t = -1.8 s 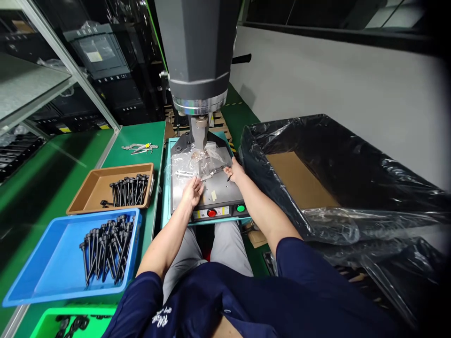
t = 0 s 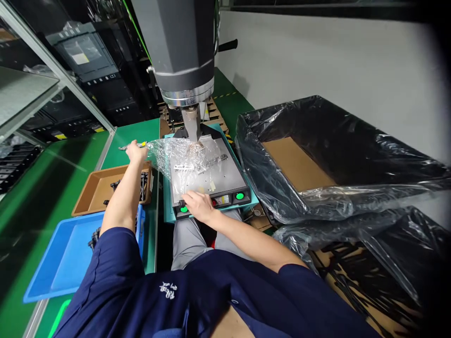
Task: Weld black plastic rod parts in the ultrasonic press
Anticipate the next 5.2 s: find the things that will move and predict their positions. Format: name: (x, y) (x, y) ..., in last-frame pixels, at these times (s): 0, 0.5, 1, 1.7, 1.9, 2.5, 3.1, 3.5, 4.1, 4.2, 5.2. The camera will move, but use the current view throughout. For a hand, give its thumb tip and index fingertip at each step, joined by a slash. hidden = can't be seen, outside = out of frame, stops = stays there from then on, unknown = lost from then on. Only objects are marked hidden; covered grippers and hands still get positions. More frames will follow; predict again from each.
clear plastic film sheet: (176, 155) (184, 167) (186, 167) (194, 144) (192, 141) (189, 141) (197, 154) stops
black plastic rod: hidden hidden (234, 224) (201, 158) (199, 154) (198, 156) hidden hidden hidden hidden hidden
left hand: (150, 148)/(141, 143) (186, 189)/(183, 194) (207, 198)/(203, 202) (188, 149)/(182, 154) (184, 145)/(177, 148) (182, 143)/(177, 146) (203, 171)/(201, 170) (192, 172)/(186, 156) (184, 164)/(182, 152) (179, 159)/(181, 158) (175, 190)/(175, 191)

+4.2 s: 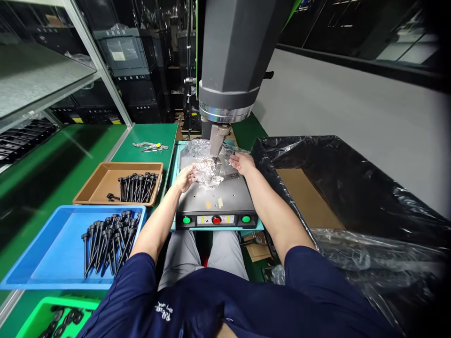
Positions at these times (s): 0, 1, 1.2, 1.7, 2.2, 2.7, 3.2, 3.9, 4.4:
clear plastic film sheet: (211, 164) (210, 164) (210, 164) (210, 164) (210, 164) (210, 164) (208, 162) (210, 165) (206, 175)
left hand: (195, 167)/(196, 167) (184, 197)/(183, 198) (185, 217)/(184, 220) (187, 218)/(184, 224) (208, 213)/(204, 217) (207, 179)/(211, 186) (213, 173)/(212, 174) (214, 173)/(211, 174) (209, 199)/(209, 203)
right hand: (234, 152)/(236, 152) (258, 181)/(260, 179) (248, 215)/(255, 205) (247, 219)/(255, 207) (245, 222)/(255, 208) (247, 214)/(251, 207) (217, 186)/(216, 180) (220, 164)/(220, 164) (223, 194)/(225, 196)

